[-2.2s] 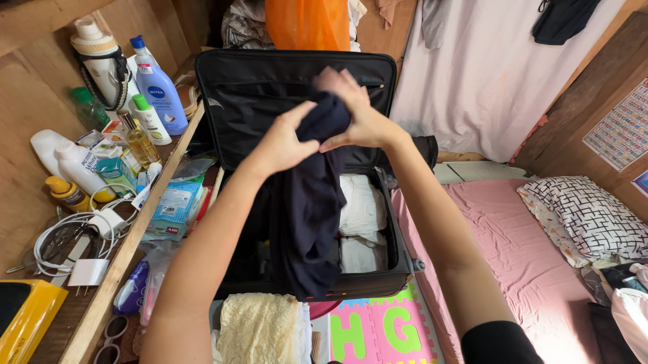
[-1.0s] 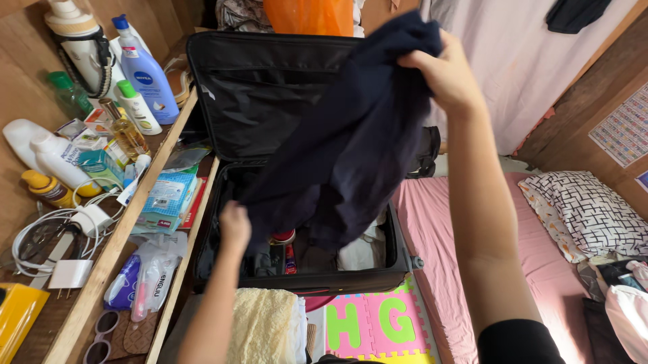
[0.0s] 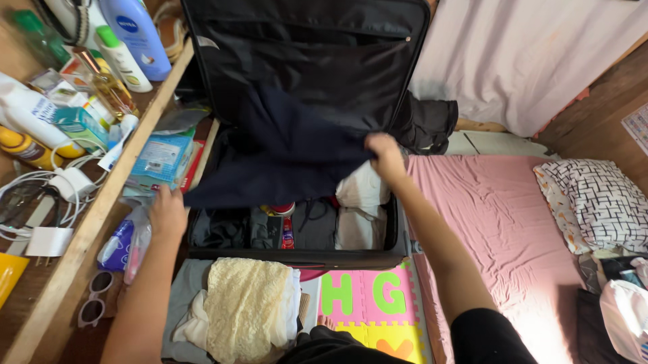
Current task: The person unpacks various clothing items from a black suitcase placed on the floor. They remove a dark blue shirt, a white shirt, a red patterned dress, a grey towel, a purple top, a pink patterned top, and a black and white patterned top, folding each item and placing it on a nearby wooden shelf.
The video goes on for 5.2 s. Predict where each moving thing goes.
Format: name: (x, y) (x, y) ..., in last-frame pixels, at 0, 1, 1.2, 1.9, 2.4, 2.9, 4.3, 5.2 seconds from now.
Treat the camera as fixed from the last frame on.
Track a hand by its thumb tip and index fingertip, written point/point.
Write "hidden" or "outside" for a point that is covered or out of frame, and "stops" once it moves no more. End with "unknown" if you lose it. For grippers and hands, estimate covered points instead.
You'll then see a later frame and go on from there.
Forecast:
dark navy garment: (283, 157) (304, 170) (293, 160) (289, 192) (255, 230) (235, 301) (247, 302) (247, 302)
purplish navy shirt: hidden hidden hidden hidden (299, 164) (299, 164) (299, 164) (288, 155)
left hand: (179, 198)/(177, 193) (326, 208)/(315, 178) (316, 184)/(311, 177) (255, 172)/(248, 160) (212, 243)/(235, 234) (224, 322)/(234, 319) (279, 232)/(269, 213) (266, 163)/(245, 149)
right hand: (374, 156)/(367, 146) (361, 191)/(359, 191) (322, 171)/(322, 132) (296, 166)/(299, 166) (282, 197)/(270, 204) (244, 260)/(238, 244) (322, 190)/(329, 193) (329, 143)/(325, 134)

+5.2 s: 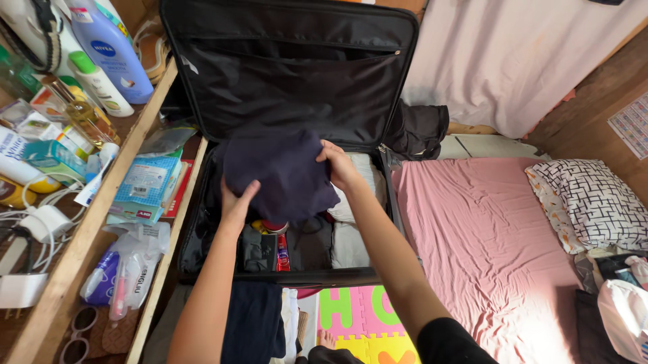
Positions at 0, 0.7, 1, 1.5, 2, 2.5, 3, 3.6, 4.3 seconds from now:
purplish navy shirt: (278, 174) (289, 205) (286, 173) (295, 205) (296, 188) (299, 172) (279, 212) (301, 202) (302, 193)
left hand: (255, 184)/(233, 169) (288, 187)/(289, 177) (216, 138)/(223, 128) (277, 145)/(293, 138) (233, 134)/(216, 119) (150, 128)/(158, 115) (242, 208)/(284, 211) (268, 138)/(267, 121) (295, 158)/(292, 145)
right hand: (321, 160)/(316, 150) (320, 183)/(308, 184) (368, 164)/(369, 154) (317, 178)/(313, 169) (393, 126)/(385, 122) (426, 150)/(421, 142) (334, 216)/(328, 218) (331, 231)/(331, 225) (322, 154)/(313, 124)

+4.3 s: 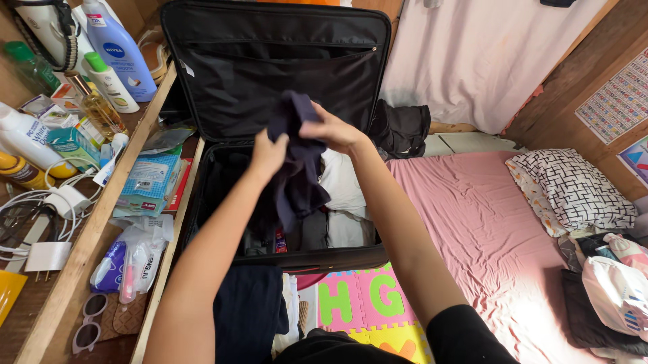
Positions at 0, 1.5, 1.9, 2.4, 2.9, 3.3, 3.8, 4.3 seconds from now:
purplish navy shirt: (294, 162) (271, 126) (280, 103) (292, 146) (282, 180) (282, 138) (280, 137) (325, 157)
left hand: (286, 134)/(283, 124) (167, 110)/(154, 69) (151, 28)/(136, 4) (167, 120)/(197, 127) (219, 161)/(210, 129) (156, 89)/(161, 99) (147, 84)/(140, 84) (309, 87)/(302, 69)
right hand: (308, 122)/(299, 101) (371, 38)/(369, 9) (381, 42)/(380, 31) (394, 123)/(374, 131) (357, 129)/(356, 115) (392, 76)/(382, 84) (417, 62)/(416, 59) (302, 63)/(298, 41)

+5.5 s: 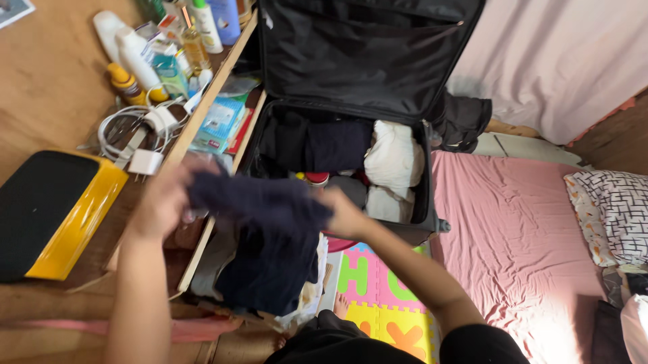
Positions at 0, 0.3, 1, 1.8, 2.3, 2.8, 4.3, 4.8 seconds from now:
purplish navy shirt: (261, 200) (264, 247) (276, 247) (271, 251) stops
dark navy pants: (339, 145) (339, 145) (339, 145) (339, 145) (339, 145) (341, 137) (341, 156) (351, 150)
left hand: (190, 191)/(208, 172) (227, 228)/(227, 210) (285, 268)/(268, 221) (305, 202)/(296, 180) (319, 193)/(311, 181) (316, 190)/(311, 186) (275, 135)/(274, 127) (346, 97)/(354, 104)
right hand: (315, 219)/(304, 200) (289, 249)/(290, 246) (287, 241)/(308, 223) (342, 171)/(343, 167) (344, 147)/(334, 161) (345, 122)/(340, 125) (406, 133)/(382, 126) (411, 122)/(398, 103)

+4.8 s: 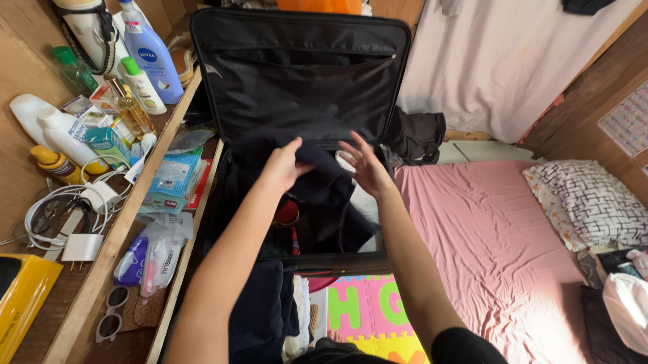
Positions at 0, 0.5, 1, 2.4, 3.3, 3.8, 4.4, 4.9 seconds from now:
dark navy pants: (314, 187) (330, 182) (304, 193) (329, 161) (307, 183) (311, 189) (306, 142) (310, 168)
left hand: (298, 138)/(308, 143) (307, 166)/(307, 137) (305, 128)/(305, 134) (296, 149)/(309, 153) (220, 132)/(243, 145) (238, 137)/(243, 127) (250, 111)/(252, 85) (244, 151)/(258, 133)
right hand: (363, 154)/(349, 137) (352, 127)/(338, 132) (331, 141)/(329, 110) (352, 106)/(340, 89) (401, 119)/(391, 120) (380, 129)/(376, 124) (398, 72)/(389, 77) (398, 86)/(374, 64)

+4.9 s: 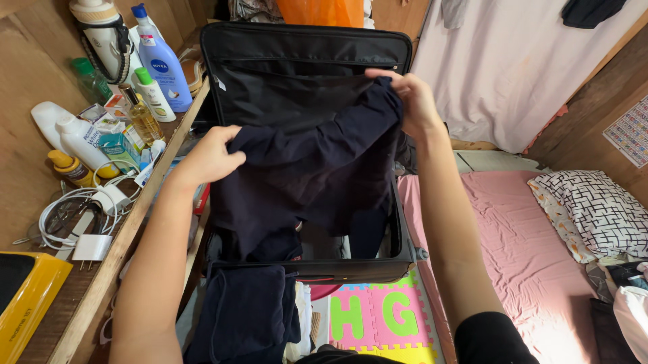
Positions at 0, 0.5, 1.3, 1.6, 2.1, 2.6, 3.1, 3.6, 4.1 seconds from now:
dark navy pants: (309, 172) (306, 169) (317, 111) (299, 106) (258, 129) (283, 295) (264, 267) (256, 303) (265, 231)
left hand: (244, 156)/(258, 138) (257, 126)/(249, 100) (269, 64)/(258, 21) (213, 29)/(204, 1) (170, 100)/(155, 67) (240, 318)/(245, 257) (226, 279)/(214, 221) (206, 299)/(204, 247) (223, 218)/(219, 179)
right hand: (392, 91)/(369, 70) (373, 96)/(385, 104) (357, 79)/(360, 55) (363, 131)/(363, 117) (371, 141)/(350, 125) (359, 279)/(349, 287) (351, 238)/(339, 241) (284, 257)/(274, 248) (265, 202)/(258, 199)

